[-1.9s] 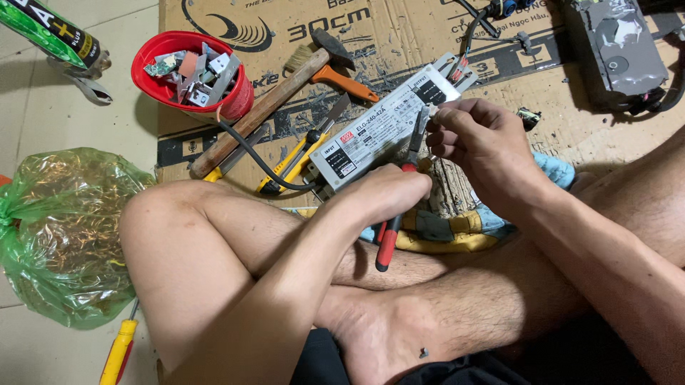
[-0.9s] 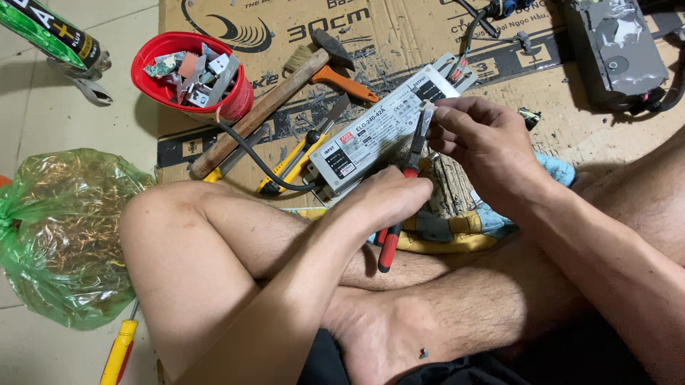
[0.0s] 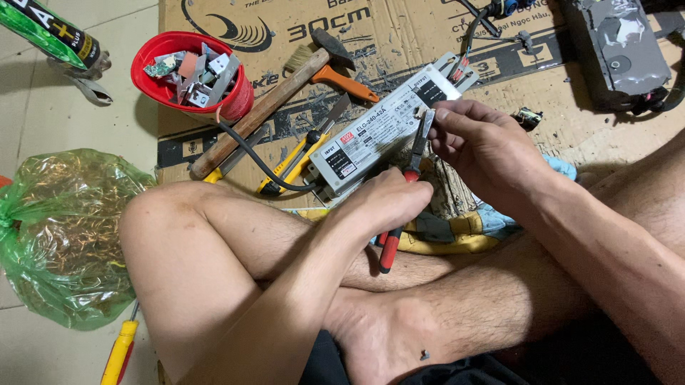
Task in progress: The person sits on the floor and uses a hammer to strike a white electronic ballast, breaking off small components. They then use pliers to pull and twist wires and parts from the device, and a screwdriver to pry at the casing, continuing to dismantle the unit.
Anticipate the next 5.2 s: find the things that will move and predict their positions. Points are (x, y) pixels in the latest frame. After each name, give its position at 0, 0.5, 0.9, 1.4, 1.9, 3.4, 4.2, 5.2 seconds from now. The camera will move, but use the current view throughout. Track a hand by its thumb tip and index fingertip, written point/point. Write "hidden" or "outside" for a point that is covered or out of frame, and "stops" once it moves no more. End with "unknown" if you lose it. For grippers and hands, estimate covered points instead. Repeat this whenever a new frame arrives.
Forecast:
red and black pliers: (407, 188) (412, 189) (415, 179) (397, 185) (397, 182) (358, 167) (354, 172) (341, 181)
small yellow and grey electronic component: (425, 111) (429, 112) (446, 111) (408, 125) (403, 118) (397, 120) (404, 122) (395, 136)
left hand: (431, 197)/(406, 192) (440, 200)/(410, 194) (420, 181)/(389, 162) (411, 188)/(372, 174) (406, 188)/(366, 172) (389, 182)/(383, 169) (363, 185)/(353, 178) (349, 191)/(336, 160)
right hand: (436, 112)/(434, 110) (444, 118)/(439, 113) (452, 118)/(449, 111) (415, 151)/(405, 163) (400, 159)/(401, 166) (409, 124)/(397, 117) (415, 121)/(410, 120) (398, 135)/(397, 150)

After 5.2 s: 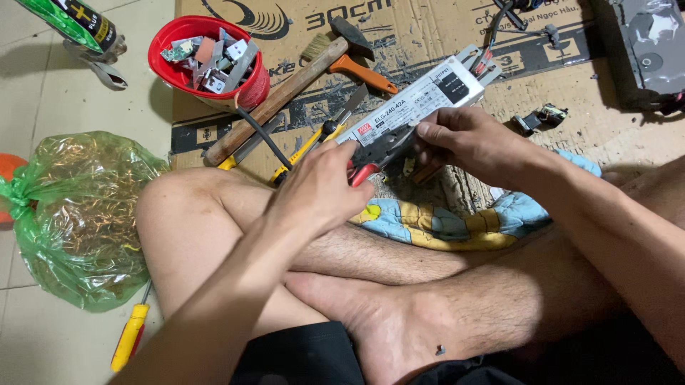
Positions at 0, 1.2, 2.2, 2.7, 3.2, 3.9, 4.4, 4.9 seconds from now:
red and black pliers: (359, 171) (361, 154) (363, 157) (367, 143) (392, 173) (428, 164) (432, 157) (440, 159)
wooden-handled hammer: (283, 95) (283, 95) (283, 95) (283, 95) (283, 95) (284, 92) (273, 97) (315, 98)
small yellow and grey electronic component: (415, 127) (414, 120) (414, 122) (412, 99) (373, 116) (394, 114) (396, 108) (389, 118)
left hand: (368, 181)/(354, 150) (346, 171)/(353, 155) (343, 170)/(347, 150) (363, 165)/(354, 153) (418, 153)/(407, 171) (328, 84)/(317, 82) (297, 112)/(286, 79) (329, 90)/(317, 106)
right hand: (418, 126)/(416, 142) (418, 122)/(411, 134) (419, 128)/(407, 137) (421, 103)/(410, 121) (417, 153)/(417, 178) (423, 211)/(428, 225) (441, 200)/(421, 195) (458, 200)/(452, 185)

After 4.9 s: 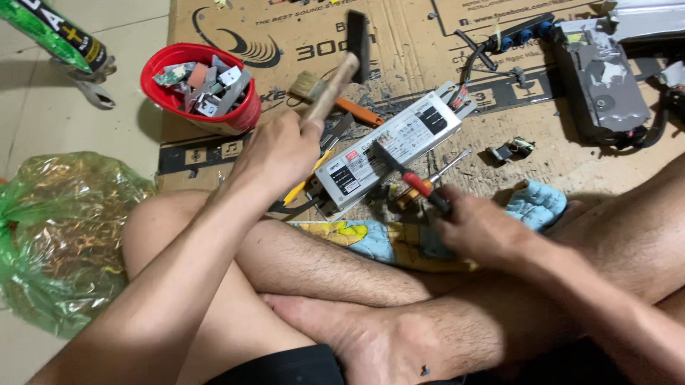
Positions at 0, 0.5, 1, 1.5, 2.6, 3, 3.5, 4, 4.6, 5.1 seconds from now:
red and black pliers: (421, 186) (439, 172) (440, 167) (430, 178) (426, 177) (429, 175) (427, 174) (426, 174) (415, 180) (420, 152)
wooden-handled hammer: (305, 128) (331, 132) (319, 171) (347, 173) (347, 171) (334, 184) (345, 190) (343, 134) (299, 112) (301, 149)
small yellow and grey electronic component: (374, 147) (384, 142) (391, 134) (378, 150) (374, 152) (381, 144) (378, 144) (374, 144) (363, 150) (391, 79)
left hand: (319, 122)/(306, 134) (339, 133)/(326, 149) (332, 177)/(317, 189) (364, 183)/(340, 176) (351, 174)/(337, 171) (345, 185)/(327, 199) (351, 192)/(339, 191) (349, 138)/(344, 141) (321, 114)/(304, 122) (461, 160)/(401, 174)
right hand: (438, 225)/(432, 211) (471, 205)/(460, 208) (469, 198)/(452, 193) (461, 209)/(445, 188) (461, 208)/(447, 185) (456, 209)/(442, 202) (451, 207)/(447, 188) (453, 211)/(445, 208) (438, 218)/(442, 195) (419, 198)/(430, 178)

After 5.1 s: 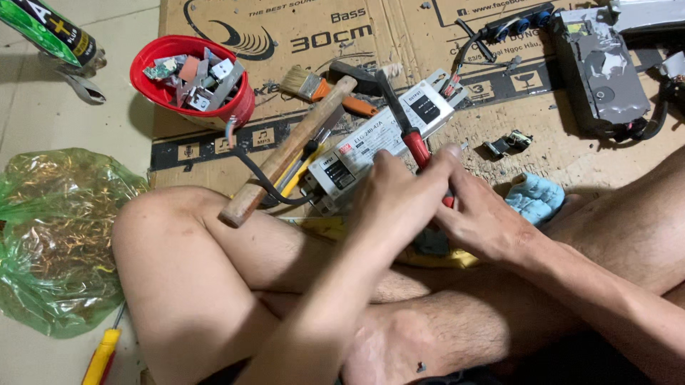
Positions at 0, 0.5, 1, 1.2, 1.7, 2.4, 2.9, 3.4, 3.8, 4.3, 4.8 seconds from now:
red and black pliers: (416, 148) (381, 220) (392, 224) (392, 225) (391, 228) (393, 216) (399, 219) (395, 230) (402, 228) (403, 210) (383, 196)
small yellow and grey electronic component: (385, 73) (405, 153) (419, 153) (422, 151) (419, 159) (423, 148) (429, 144) (426, 148) (435, 144) (442, 140) (435, 134)
left hand: (457, 156)/(397, 171) (399, 226)/(397, 229) (410, 221)/(412, 241) (410, 223)/(412, 240) (415, 228)/(407, 241) (403, 223)/(394, 228) (413, 215)/(414, 244) (417, 229)/(419, 259) (420, 229)/(417, 252) (419, 213)/(407, 229) (398, 195)/(398, 218)
right hand: (415, 195)/(427, 174) (404, 154)/(411, 146) (420, 151)/(417, 154) (428, 145)/(418, 152) (419, 161)/(427, 160) (425, 150)/(425, 148) (438, 140)/(431, 140) (431, 139)/(423, 155) (438, 133)/(428, 149) (452, 123)/(444, 136) (445, 139)/(432, 128)

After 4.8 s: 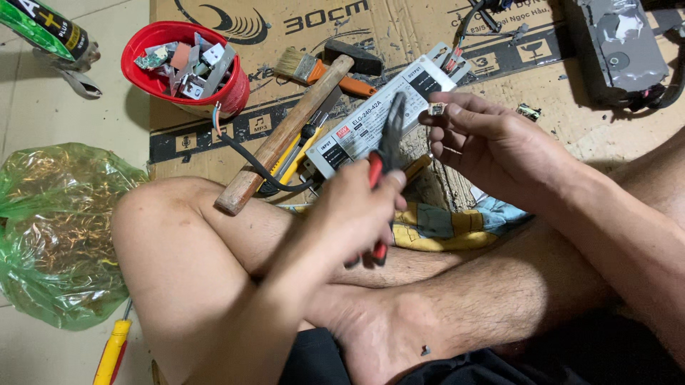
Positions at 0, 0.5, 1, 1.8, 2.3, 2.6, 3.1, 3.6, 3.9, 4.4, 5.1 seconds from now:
red and black pliers: (383, 176) (375, 161) (392, 165) (396, 167) (375, 167) (367, 173) (376, 176) (373, 177) (369, 169) (326, 167) (360, 179)
small yellow and grey electronic component: (437, 109) (437, 109) (441, 106) (443, 105) (432, 114) (433, 120) (419, 128) (397, 107) stops
amber-handled screwdriver: (428, 159) (428, 159) (428, 159) (428, 159) (428, 159) (428, 159) (428, 159) (428, 159) (428, 159) (429, 148) (429, 50)
left hand: (398, 175)/(400, 199) (386, 170)/(378, 186) (402, 176)/(390, 182) (407, 173)/(388, 180) (390, 162)/(384, 178) (378, 173)/(373, 183) (388, 191)/(372, 189) (391, 198)/(369, 191) (379, 195)/(369, 190) (341, 176)/(352, 165) (381, 184)/(382, 192)
right hand: (447, 113)/(433, 102) (445, 110)/(444, 113) (447, 109)/(439, 110) (444, 104)/(450, 112) (431, 125)/(446, 114) (427, 134)/(444, 118) (425, 140)/(428, 132) (401, 111)/(398, 100) (418, 123)/(427, 98) (449, 156)/(442, 157) (414, 65)/(424, 57)

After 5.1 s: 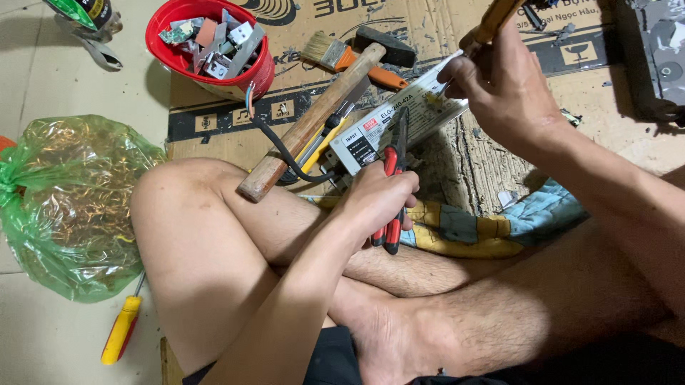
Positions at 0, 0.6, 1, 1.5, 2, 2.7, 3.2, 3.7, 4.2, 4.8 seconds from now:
red and black pliers: (393, 178) (396, 175) (399, 102) (358, 121) (328, 134) stops
wooden-handled hammer: (317, 115) (317, 115) (317, 115) (299, 97) (306, 59) (380, 80) (367, 82) (353, 173) (340, 192) (339, 194)
amber-handled screwdriver: (476, 45) (461, 50) (450, 56) (451, 58) (451, 54) (448, 53) (436, 63) (464, 132) (442, 91) (490, 49)
left hand: (412, 183)/(410, 192) (412, 178)/(408, 194) (418, 128)/(393, 121) (363, 93)/(324, 78) (346, 48)/(326, 65) (417, 63)/(391, 114) (407, 46)/(380, 103) (360, 151)/(360, 184) (349, 158)/(361, 198) (351, 150)/(358, 195)
right hand: (458, 60)/(470, 51) (448, 71)/(447, 79) (448, 78)/(453, 88) (439, 84)/(446, 80) (436, 82)/(449, 82) (441, 79)/(455, 94) (440, 92)/(442, 95) (454, 166)/(465, 149) (435, 111)/(448, 115) (489, 58)/(469, 58)

